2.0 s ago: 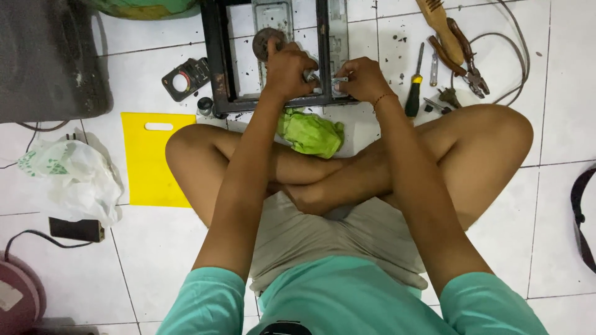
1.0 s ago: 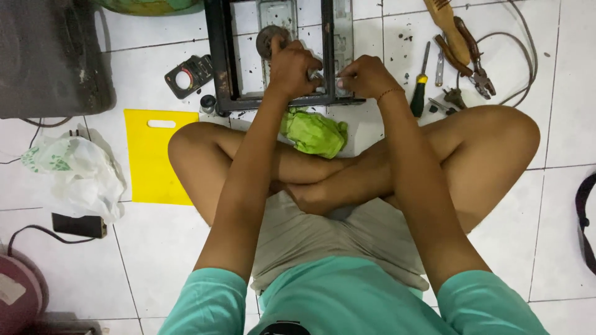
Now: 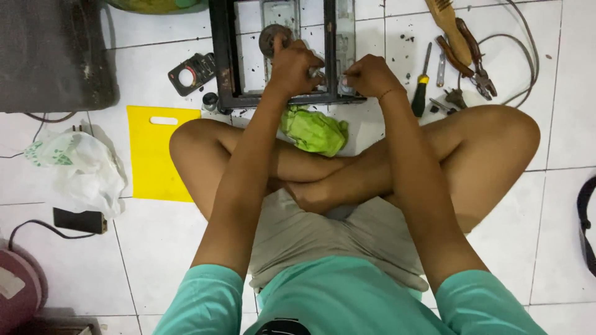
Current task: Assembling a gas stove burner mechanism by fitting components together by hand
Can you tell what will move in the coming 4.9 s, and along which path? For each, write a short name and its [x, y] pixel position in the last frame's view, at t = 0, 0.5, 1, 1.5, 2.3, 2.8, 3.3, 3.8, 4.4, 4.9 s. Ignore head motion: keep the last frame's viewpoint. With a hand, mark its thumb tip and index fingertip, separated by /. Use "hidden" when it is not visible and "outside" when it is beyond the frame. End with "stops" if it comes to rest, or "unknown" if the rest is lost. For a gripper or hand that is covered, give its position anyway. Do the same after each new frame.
left hand: [319, 79]/[319, 67] [323, 120]/[327, 122] [332, 110]/[336, 112] [335, 109]/[337, 113] [334, 108]/[334, 116] [311, 104]/[315, 108] [316, 76]/[318, 65] [313, 75]/[317, 66] [315, 75]/[319, 65] [317, 82]/[326, 70]

